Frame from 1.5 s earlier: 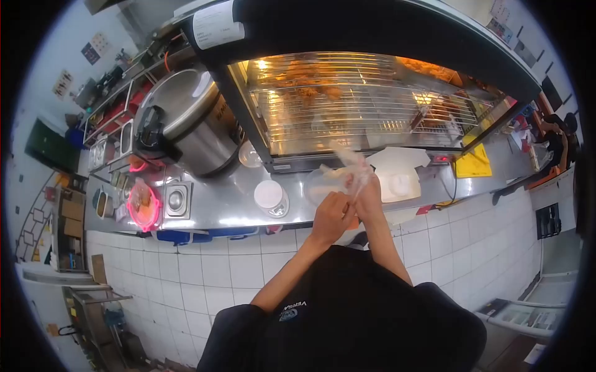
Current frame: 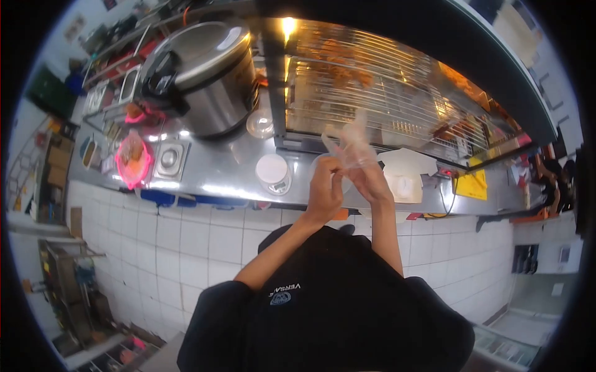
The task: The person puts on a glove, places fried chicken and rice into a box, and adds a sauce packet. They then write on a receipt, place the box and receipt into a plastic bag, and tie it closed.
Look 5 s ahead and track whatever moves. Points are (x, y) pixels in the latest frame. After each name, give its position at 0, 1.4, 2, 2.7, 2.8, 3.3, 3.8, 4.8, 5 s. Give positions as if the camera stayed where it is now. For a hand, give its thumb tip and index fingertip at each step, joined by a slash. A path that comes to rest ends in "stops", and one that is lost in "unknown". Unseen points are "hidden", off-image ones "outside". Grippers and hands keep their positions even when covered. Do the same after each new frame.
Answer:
sliding glass warmer door: (349, 93) (349, 93) (347, 82) (407, 104) (422, 112) (464, 132) stops
left hand: (341, 169)/(340, 166) (352, 175)/(355, 172) (316, 197)/(315, 192) (288, 200)/(283, 200) (284, 197)/(280, 202) (300, 182)/(297, 165) (288, 196)/(281, 178) (297, 193)/(294, 177) (295, 198)/(293, 185)
right hand: (361, 148)/(353, 128) (402, 140)/(371, 111) (283, 120)/(281, 111) (341, 127)/(340, 118) (353, 135)/(354, 119) (336, 82)/(340, 78) (348, 71)/(351, 57) (325, 78)/(329, 69) (320, 76)/(331, 75)

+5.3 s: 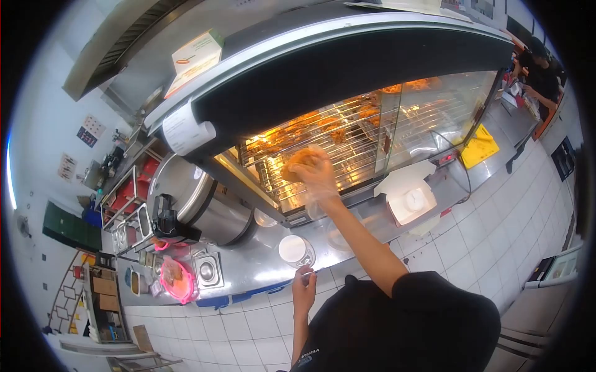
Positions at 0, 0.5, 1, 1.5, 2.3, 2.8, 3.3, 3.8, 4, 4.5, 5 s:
fried chicken piece: (299, 164) (344, 171) (345, 169) (347, 173) (420, 191) (418, 195) (424, 189) (427, 194) stops
paper receipt: (187, 129) (187, 129) (187, 129) (187, 129) (187, 129) (187, 129) (187, 129) (187, 129) (187, 129) (187, 129) (290, 177)
sliding glass warmer door: (434, 118) (434, 118) (434, 118) (434, 118) (434, 118) (434, 118) (434, 118) (434, 118) (434, 118) (434, 118) (419, 120)
left hand: (314, 275)/(308, 266) (324, 262)/(320, 255) (332, 256)/(328, 249) (327, 258)/(323, 251) (400, 214)/(390, 203) (385, 200)/(386, 209) (391, 205)/(393, 211) (395, 199)/(395, 205) (402, 206)/(394, 213) (255, 164)/(226, 173) (267, 166)/(245, 155)
right hand: (298, 164)/(306, 153) (342, 180)/(348, 160) (350, 172)/(348, 157) (372, 166)/(349, 159) (423, 182)/(425, 186) (422, 192)/(414, 197) (419, 201)/(416, 189) (409, 215)/(402, 198) (407, 215)/(402, 197) (430, 182)/(432, 182) (367, 169)/(366, 153)

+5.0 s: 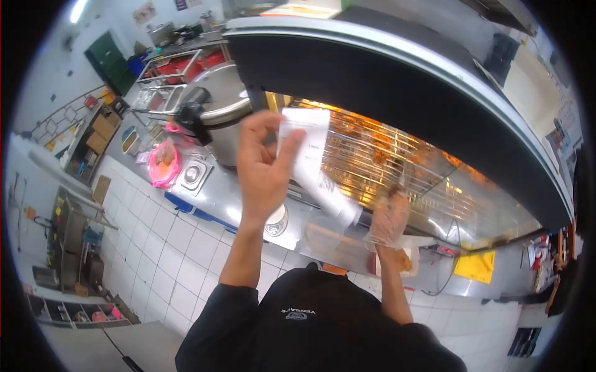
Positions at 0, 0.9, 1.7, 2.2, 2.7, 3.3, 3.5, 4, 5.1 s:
fried chicken piece: (402, 261) (402, 264) (481, 315) (498, 286) (515, 274) stops
white takeaway box with rice: (396, 259) (395, 261) (482, 309) (497, 279) (515, 270) stops
paper receipt: (309, 158) (437, 208) (533, 285) (539, 263) (528, 269) (507, 276) (510, 279) (506, 282) (511, 279)
sliding glass warmer door: (452, 205) (390, 167) hidden hidden hidden hidden hidden hidden hidden
left hand: (298, 134)/(288, 111) (417, 249)/(439, 172) (524, 296)/(540, 266) (537, 272)/(541, 249) (528, 271)/(529, 261) (508, 281)/(507, 270) (510, 279)/(511, 269) (505, 283)/(506, 272) (510, 281)/(511, 271)
right hand: (380, 203)/(390, 190) (413, 264)/(416, 259) (489, 320)/(488, 319) (506, 286)/(506, 286) (547, 219)/(545, 222) (549, 241)/(547, 237) (550, 228)/(549, 226) (546, 219)/(545, 218) (552, 239)/(551, 235)

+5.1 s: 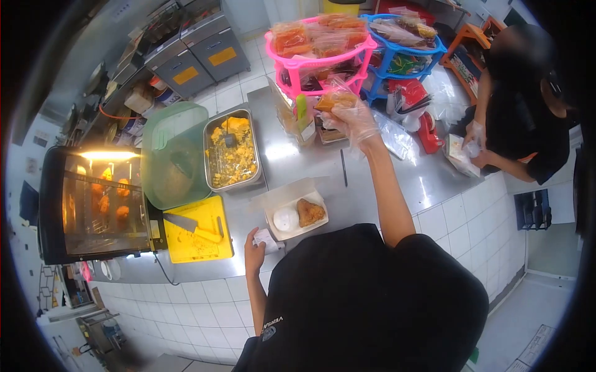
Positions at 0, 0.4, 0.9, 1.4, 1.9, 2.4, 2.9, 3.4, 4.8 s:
paper receipt: (266, 241) (268, 239) (266, 240) (266, 242) (263, 241) (260, 241) hidden hidden (249, 241)
orange sauce packet: (333, 101) (334, 105) (334, 110) (326, 125) (312, 139) (297, 167) (264, 201) (264, 216) (291, 227)
right hand: (334, 107)/(333, 98) (337, 106)/(333, 96) (333, 112)/(332, 100) (326, 121)/(320, 111) (309, 146)/(306, 130) (293, 159)/(288, 159) (267, 203)/(262, 197) (274, 224)/(264, 209) (288, 220)/(293, 225)

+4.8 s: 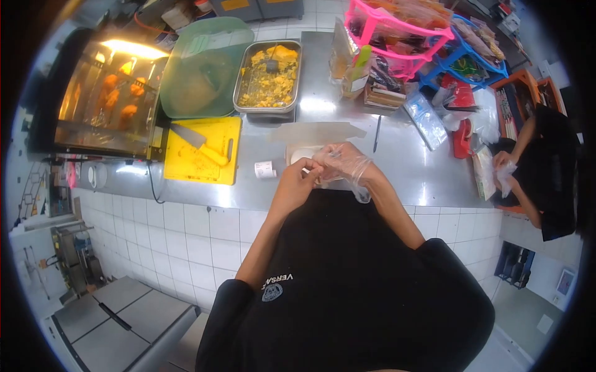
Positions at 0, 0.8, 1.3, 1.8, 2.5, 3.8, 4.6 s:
left hand: (320, 168)/(319, 171) (313, 166)/(309, 164) (307, 158)/(305, 158) (263, 136)/(292, 124) (257, 135)/(295, 117) (263, 133)/(299, 114) (263, 131)/(298, 111)
right hand: (319, 157)/(322, 164) (320, 167)/(322, 155) (317, 168)/(316, 151) (318, 170)/(317, 155) (322, 170)/(316, 157) (325, 165)/(314, 151) (325, 164)/(307, 147)

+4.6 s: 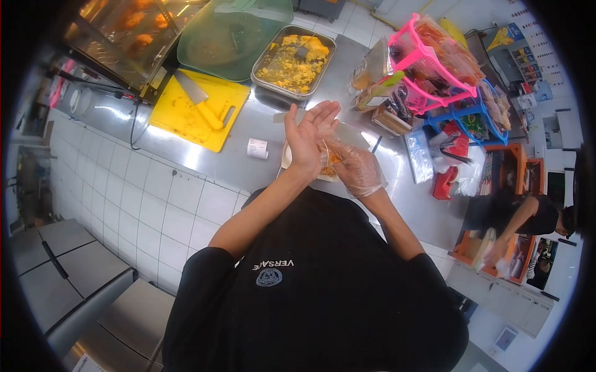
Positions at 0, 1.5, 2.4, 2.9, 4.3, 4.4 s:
orange sauce packet: (331, 153) hidden (375, 151) (367, 158) (330, 139) (323, 139)
left hand: (293, 106)/(330, 102) (239, 79)/(440, 81) (465, 284)/(509, 239) (365, 151)/(365, 137) (326, 134)/(323, 129) (321, 136)/(318, 132)
right hand: (335, 161)/(326, 138) (372, 138)/(365, 124) (390, 148)/(372, 134) (388, 147)/(357, 143) (342, 133)/(339, 133) (334, 135)/(330, 137)

